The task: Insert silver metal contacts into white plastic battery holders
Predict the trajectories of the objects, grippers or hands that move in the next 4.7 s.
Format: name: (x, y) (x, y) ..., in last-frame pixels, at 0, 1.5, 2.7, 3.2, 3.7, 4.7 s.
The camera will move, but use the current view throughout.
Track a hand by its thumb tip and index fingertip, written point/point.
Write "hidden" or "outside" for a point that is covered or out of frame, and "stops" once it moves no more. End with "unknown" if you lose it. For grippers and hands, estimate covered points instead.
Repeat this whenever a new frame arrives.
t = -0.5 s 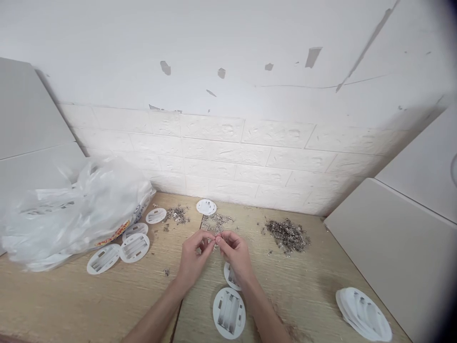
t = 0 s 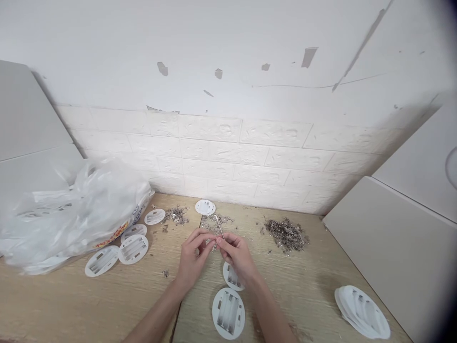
round white plastic battery holder: (233, 275) (233, 275) (233, 275) (231, 272) (227, 260) (228, 255)
small thin screwdriver: (220, 229) (229, 234) (233, 229) (231, 233) (235, 231) (243, 232)
left hand: (215, 242)/(218, 239) (212, 234)/(211, 239) (229, 272)/(228, 261) (225, 263)/(224, 261) (226, 249)/(222, 250) (221, 242)/(226, 241)
right hand: (217, 238)/(218, 242) (227, 234)/(225, 236) (231, 232)/(231, 239) (230, 236)/(230, 244) (233, 234)/(233, 241) (238, 232)/(236, 239)

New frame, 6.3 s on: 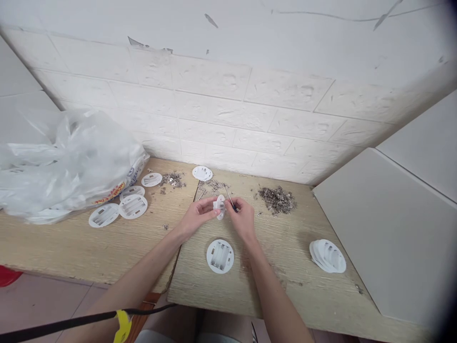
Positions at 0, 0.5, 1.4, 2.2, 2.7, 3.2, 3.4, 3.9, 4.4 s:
small thin screwdriver: (231, 202) (232, 201) (226, 196) (222, 197) (222, 197) (222, 197) (226, 197) (230, 198) (231, 200)
left hand: (220, 211)/(223, 197) (222, 214)/(223, 198) (215, 203)/(214, 195) (218, 205)/(217, 209) (217, 205)/(216, 208) (218, 205)/(216, 208) (218, 206)/(217, 203) (219, 215)/(215, 196) (223, 217)/(223, 197)

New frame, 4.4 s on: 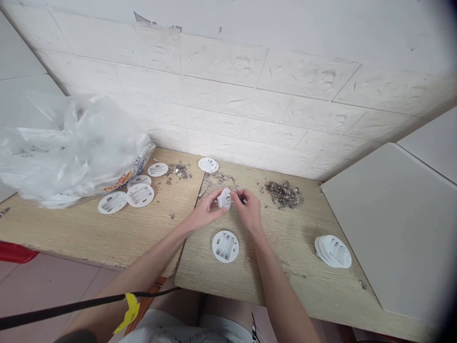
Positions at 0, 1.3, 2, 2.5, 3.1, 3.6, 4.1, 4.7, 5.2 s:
round white plastic battery holder: (225, 199) (225, 200) (213, 189) (214, 191) stops
small thin screwdriver: (238, 192) (235, 195) (227, 196) (230, 198) stops
left hand: (229, 209)/(230, 189) (231, 210)/(231, 190) (211, 182)/(218, 182) (213, 185)/(220, 185) (215, 186)/(221, 184) (215, 187)/(221, 184) (218, 190)/(223, 186) (215, 188)/(221, 186) (215, 188)/(221, 187)
right hand: (233, 192)/(233, 197) (230, 195)/(228, 198) (228, 198)/(221, 192) (230, 199)/(222, 193) stops

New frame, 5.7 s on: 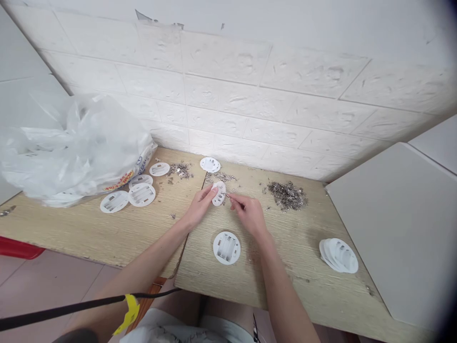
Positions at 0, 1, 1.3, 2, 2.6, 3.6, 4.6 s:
small thin screwdriver: (234, 200) (234, 200) (234, 200) (233, 200) (228, 202) (225, 202) (230, 200)
left hand: (217, 189)/(223, 187) (217, 188)/(223, 186) (219, 189)/(224, 187) (219, 189)/(224, 188) (223, 194)/(220, 190) (221, 195)/(219, 190) (226, 196)/(222, 189)

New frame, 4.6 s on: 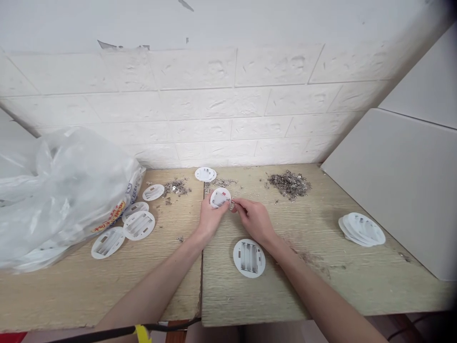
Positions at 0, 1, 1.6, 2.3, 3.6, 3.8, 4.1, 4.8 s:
right hand: (237, 205)/(229, 203) (237, 206)/(232, 211) (238, 206)/(231, 211) (240, 210)/(233, 215) (236, 204)/(234, 211) (236, 205)/(235, 214) stops

